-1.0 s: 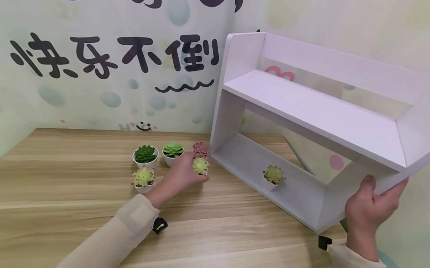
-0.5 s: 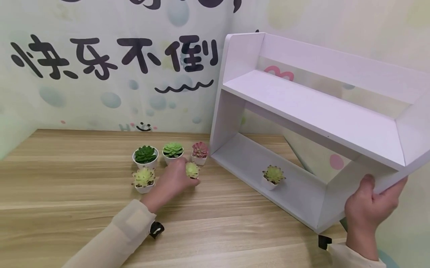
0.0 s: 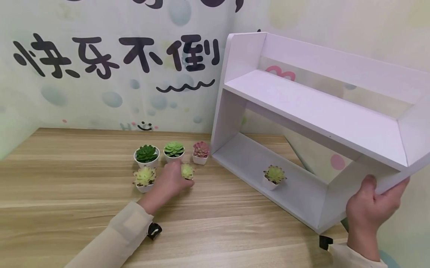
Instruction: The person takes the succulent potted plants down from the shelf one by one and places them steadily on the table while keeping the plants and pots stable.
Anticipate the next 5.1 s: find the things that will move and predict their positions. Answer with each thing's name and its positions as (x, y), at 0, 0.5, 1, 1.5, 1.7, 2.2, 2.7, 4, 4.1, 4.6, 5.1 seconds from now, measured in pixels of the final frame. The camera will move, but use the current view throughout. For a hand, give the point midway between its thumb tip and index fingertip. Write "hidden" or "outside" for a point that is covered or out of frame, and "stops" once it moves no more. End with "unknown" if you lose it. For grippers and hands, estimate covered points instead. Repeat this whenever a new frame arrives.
yellow-green succulent in white pot: (273, 177) (273, 177) (273, 177) (273, 177) (273, 177) (273, 177) (273, 177) (275, 176) (275, 176) (271, 173) (260, 166)
left hand: (188, 176) (185, 178) (187, 168) (218, 165) (228, 166) (248, 169) (262, 173) (274, 177) (274, 177) (271, 174) (260, 166)

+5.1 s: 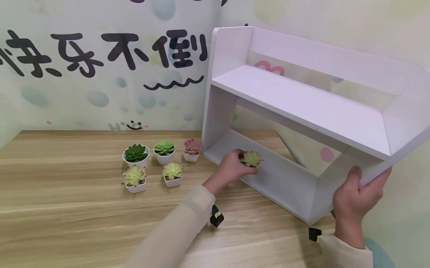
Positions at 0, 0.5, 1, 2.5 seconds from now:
yellow-green succulent in white pot: (251, 162) (229, 159) (217, 162) hidden
left hand: (252, 162) (230, 159) (219, 162) unknown

